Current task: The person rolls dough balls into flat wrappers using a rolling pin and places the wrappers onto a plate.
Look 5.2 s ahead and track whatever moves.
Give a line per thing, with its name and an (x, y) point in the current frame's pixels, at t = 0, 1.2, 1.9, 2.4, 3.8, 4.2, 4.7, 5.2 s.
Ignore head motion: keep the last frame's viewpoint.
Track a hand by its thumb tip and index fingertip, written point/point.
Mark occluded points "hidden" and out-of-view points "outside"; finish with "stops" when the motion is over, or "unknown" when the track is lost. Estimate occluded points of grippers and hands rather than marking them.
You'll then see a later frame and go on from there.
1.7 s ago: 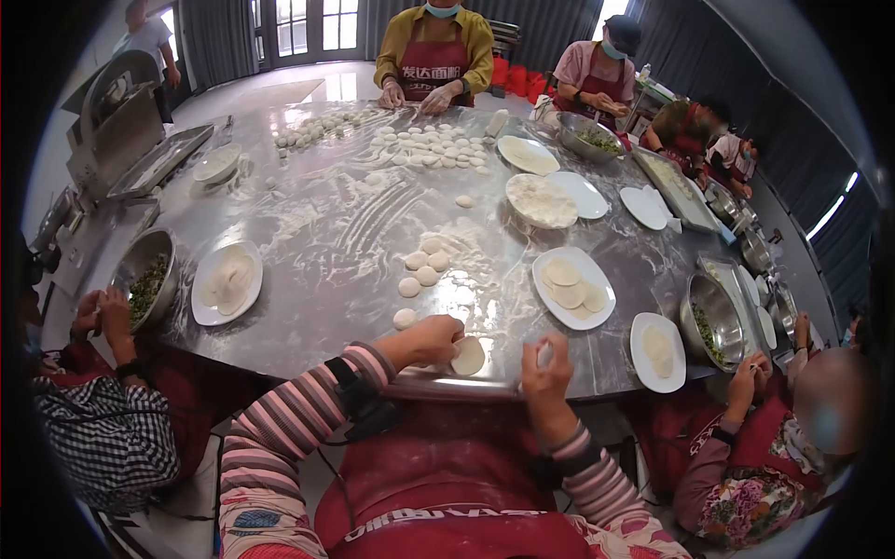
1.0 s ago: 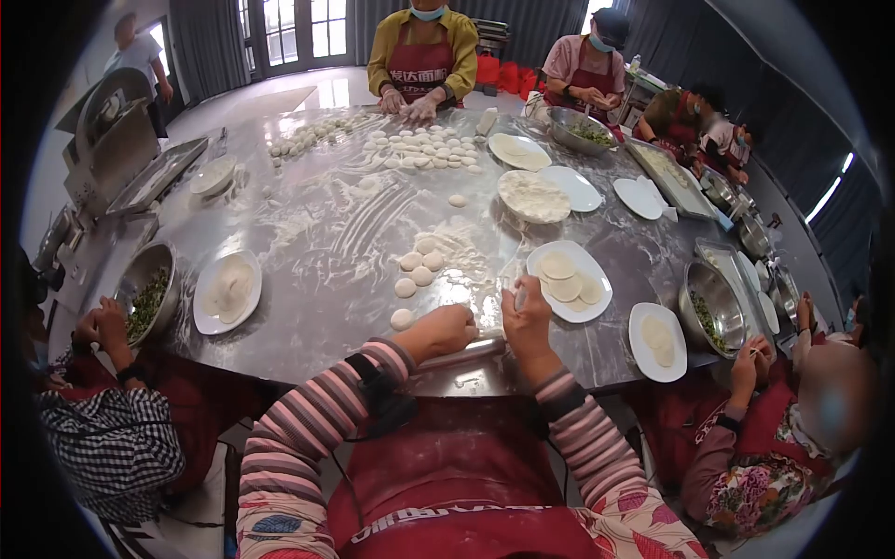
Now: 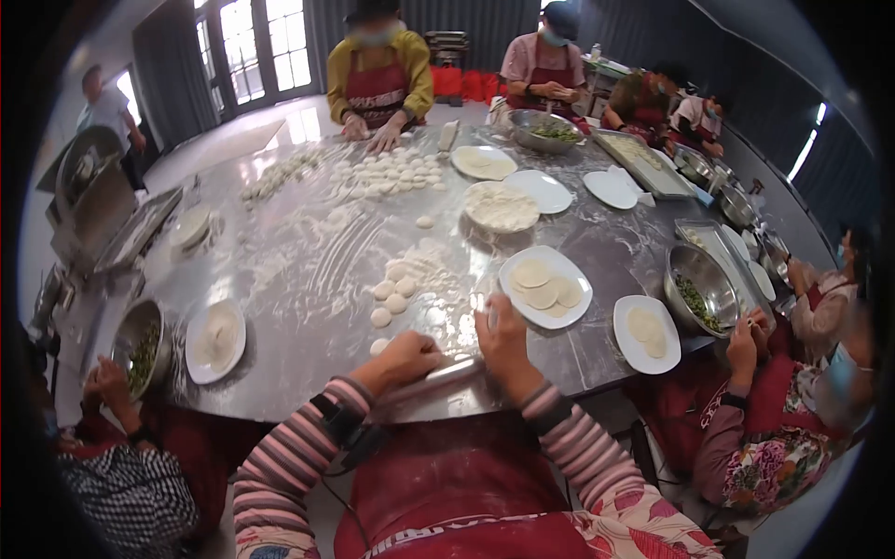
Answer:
steel rolling pin with handle: (436, 377) (435, 408) (437, 378) (435, 379) (448, 379) (452, 382) (436, 378) (435, 374)
flat dough wrapper: (442, 362) (531, 279) stops
round white dough piece: (380, 317) (418, 347) (439, 361) (441, 361) hidden hidden hidden (444, 359)
left hand: (439, 358)/(433, 363) (420, 334)/(411, 325) (441, 354)/(436, 353) (439, 355)/(437, 351) (447, 357)/(446, 357) (447, 365)/(446, 360) (448, 360)/(444, 359) (443, 354)/(441, 351)
right hand: (479, 315)/(489, 305) (499, 367)/(513, 358) (481, 315)/(490, 305) (474, 308)/(486, 301) (482, 315)/(491, 304) (486, 315)/(493, 302) (476, 311)/(488, 303) (472, 307)/(485, 297)

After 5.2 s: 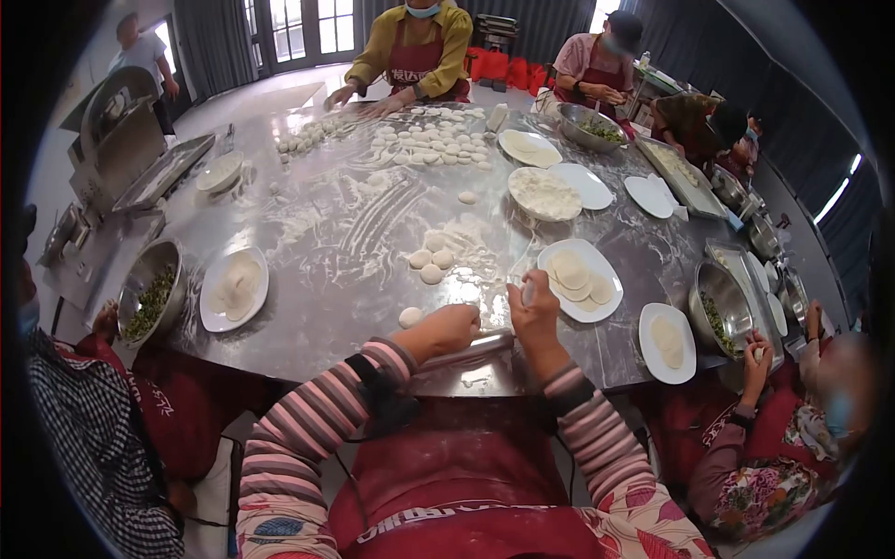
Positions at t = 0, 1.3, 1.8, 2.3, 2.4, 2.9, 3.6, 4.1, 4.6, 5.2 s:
steel rolling pin with handle: (466, 349) (485, 384) (468, 382) (474, 380) (473, 366) (473, 367) (469, 373) (465, 348) (464, 349) (470, 369)
round white dough piece: (473, 337) (495, 342) (579, 286) stops
round white dough piece: (410, 317) (410, 317) (410, 317) (459, 343) (477, 347) (471, 349) (482, 340) (478, 339) (473, 337) (477, 347)
left hand: (475, 330)/(472, 328) (513, 321)/(505, 321) (409, 286)/(403, 282) (472, 334)/(465, 329) (479, 341)/(476, 338) (473, 338)/(469, 334) (475, 329)/(472, 327) (467, 330)/(469, 326) (474, 328)/(469, 325) (476, 337)/(472, 334)
right hand: (514, 287)/(529, 279) (535, 353)/(553, 345) (531, 349)/(550, 342) (528, 328)/(546, 320) (525, 316)/(543, 309) (523, 317)/(539, 308) (531, 328)/(547, 322) (511, 282)/(524, 270) (515, 287)/(529, 277) (526, 323)/(543, 310)

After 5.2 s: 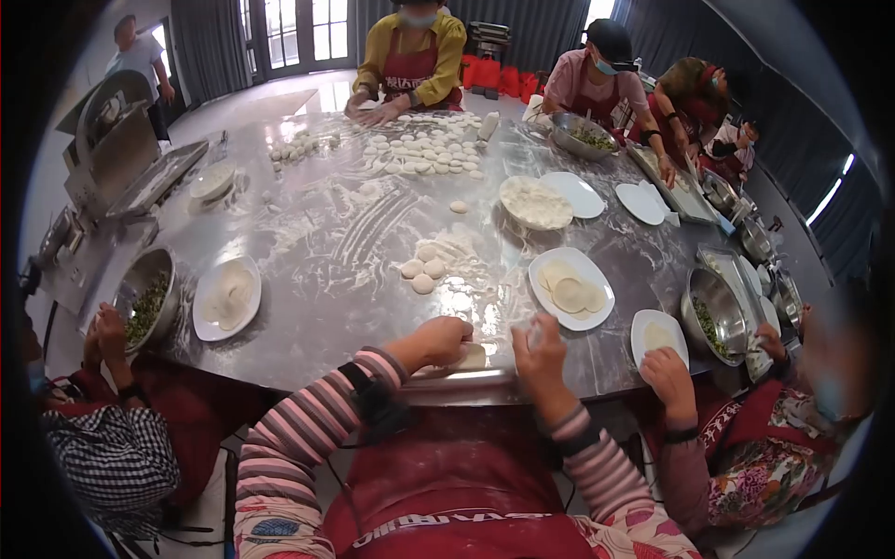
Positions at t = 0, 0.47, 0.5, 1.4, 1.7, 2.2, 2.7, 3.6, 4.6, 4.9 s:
steel rolling pin with handle: (461, 379) (460, 379) (461, 390) (462, 375) (458, 360) (453, 358) (487, 395) (450, 391) (463, 398) (457, 370)
round white dough piece: (468, 356) (472, 357) (472, 360) (469, 356) (470, 343) (459, 345) (528, 323) (585, 271) stops
round white dough piece: (422, 284) (422, 284) (422, 284) (422, 284) (422, 284) (422, 284) (422, 284) (420, 334) (475, 353) (446, 354)
round white dough piece: (411, 267) (411, 267) (411, 267) (411, 267) (411, 267) (411, 267) (411, 267) (418, 312) (424, 318) (424, 318)
left hand: (468, 347)/(464, 343) (469, 345)/(465, 341) (468, 348)/(464, 342) (461, 346)/(458, 344) (466, 340)/(463, 338) (454, 347)/(454, 344) (534, 308)/(527, 310) (418, 324)/(408, 307) (474, 343)/(472, 339) (450, 354)/(448, 350)
right hand: (517, 332)/(533, 319) (516, 331)/(532, 319) (520, 343)/(536, 330) (516, 328)/(533, 317) (504, 300)/(521, 287) (502, 295)/(519, 284) (525, 369)/(547, 361) (523, 353)/(541, 342) (520, 366)/(541, 356) (516, 314)/(532, 308)

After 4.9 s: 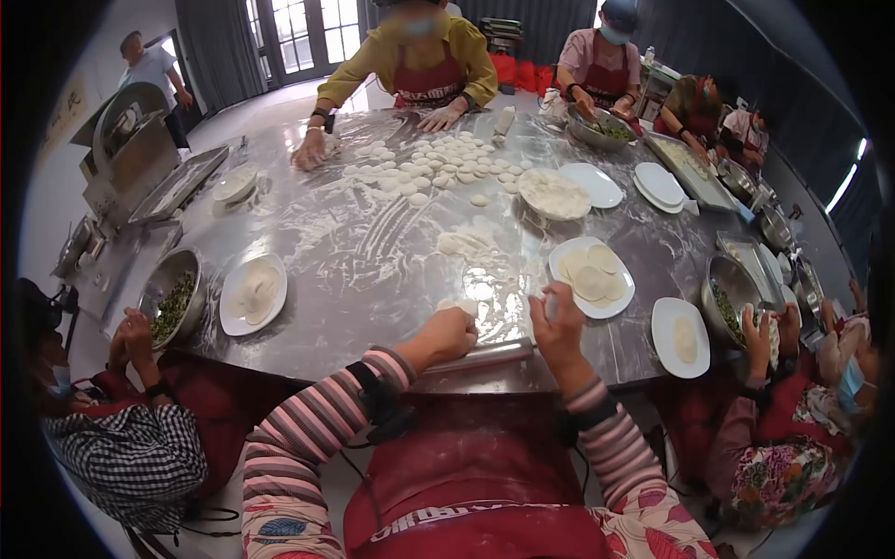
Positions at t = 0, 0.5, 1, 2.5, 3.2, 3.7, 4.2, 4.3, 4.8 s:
steel rolling pin with handle: (478, 356) (479, 353) (478, 352) (484, 365) (483, 362) (478, 357) (505, 377) (506, 372) (479, 380)
round white dough piece: (468, 342) hidden hidden (494, 348) (492, 344) (485, 343) (529, 328) (569, 287) (593, 257)
left hand: (472, 342)/(470, 339) (478, 337)/(477, 334) (482, 331)/(481, 326) (488, 339)/(487, 337) (484, 336)/(483, 337) (485, 343)/(481, 346) (542, 310)/(535, 313) (572, 268)/(569, 276) (447, 292)/(442, 288)
right hand: (535, 301)/(551, 294) (528, 290)/(540, 278) (527, 289)/(539, 278) (538, 319)/(555, 308) (536, 310)/(553, 299) (535, 301)/(548, 291) (546, 345)/(565, 334) stops

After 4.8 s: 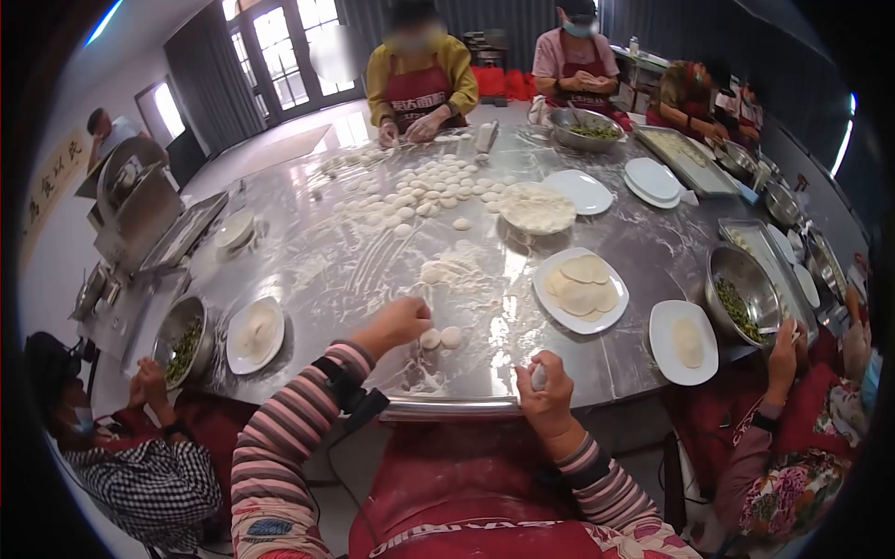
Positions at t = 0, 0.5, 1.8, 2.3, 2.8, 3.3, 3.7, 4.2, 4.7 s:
steel rolling pin with handle: (453, 409) (455, 399) (459, 401) (461, 394) (461, 390) (460, 386) (458, 403) (455, 405) (472, 408)
round white dough piece: (450, 337) (462, 372) (477, 376) (477, 375) (480, 370) (481, 366) (478, 373) (470, 378) (485, 366)
left hand: (428, 323)/(424, 318) (463, 366)/(458, 358) (462, 368)/(462, 367) (465, 370)/(463, 370) (462, 367)/(464, 365) (467, 364)/(466, 363) (465, 361)/(466, 359) (459, 363)/(463, 364) (491, 351)/(491, 347)
right hand: (520, 369)/(537, 358) (513, 355)/(527, 348) (515, 356)/(530, 341) (514, 345)/(530, 333) (512, 338)/(527, 325) (507, 334)/(524, 321) (513, 355)/(531, 342) (513, 359)/(532, 345) (520, 374)/(538, 357)

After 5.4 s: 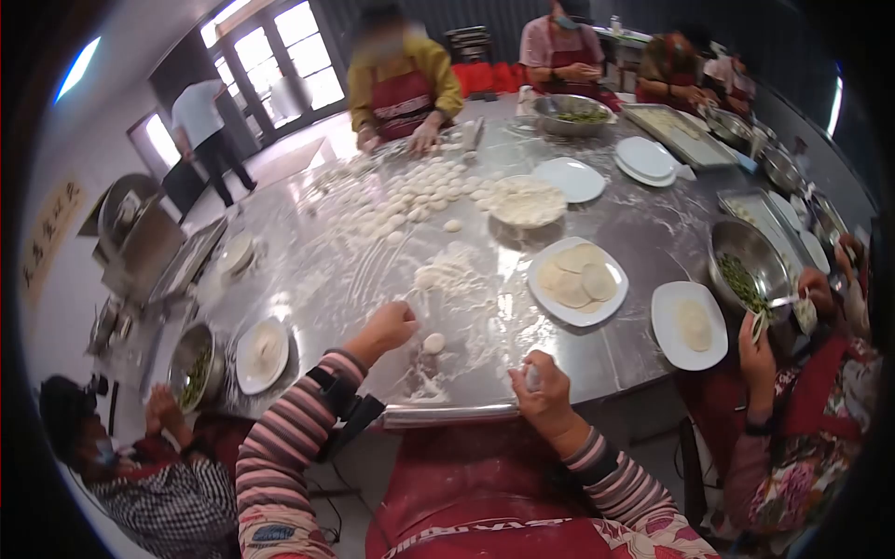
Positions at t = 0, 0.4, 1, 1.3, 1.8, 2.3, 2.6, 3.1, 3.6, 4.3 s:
steel rolling pin with handle: (453, 414) (451, 414) (456, 387) (455, 406) (457, 412) (457, 412) (454, 383) (457, 388) (457, 395) (453, 387)
round white dough piece: (434, 342) (458, 369) (463, 373) (470, 378) (471, 378) (473, 376) (472, 367) (477, 365) (475, 374) (468, 369)
left hand: (417, 326)/(409, 323) (461, 357)/(455, 352) (458, 369)/(459, 367) (462, 366)/(463, 361) (457, 372)/(457, 368) (463, 370)/(463, 365) (471, 360)/(469, 361) (471, 362)/(470, 358) (472, 360)/(472, 356) (465, 367)/(464, 363)
right hand: (513, 373)/(528, 359) (511, 374)/(526, 363) (497, 320)/(508, 308) (510, 353)/(524, 342) (512, 356)/(525, 344) (512, 365)/(526, 353) (491, 317)/(502, 302) (498, 326)/(509, 310) (506, 344)/(519, 329) (498, 325)/(509, 311)

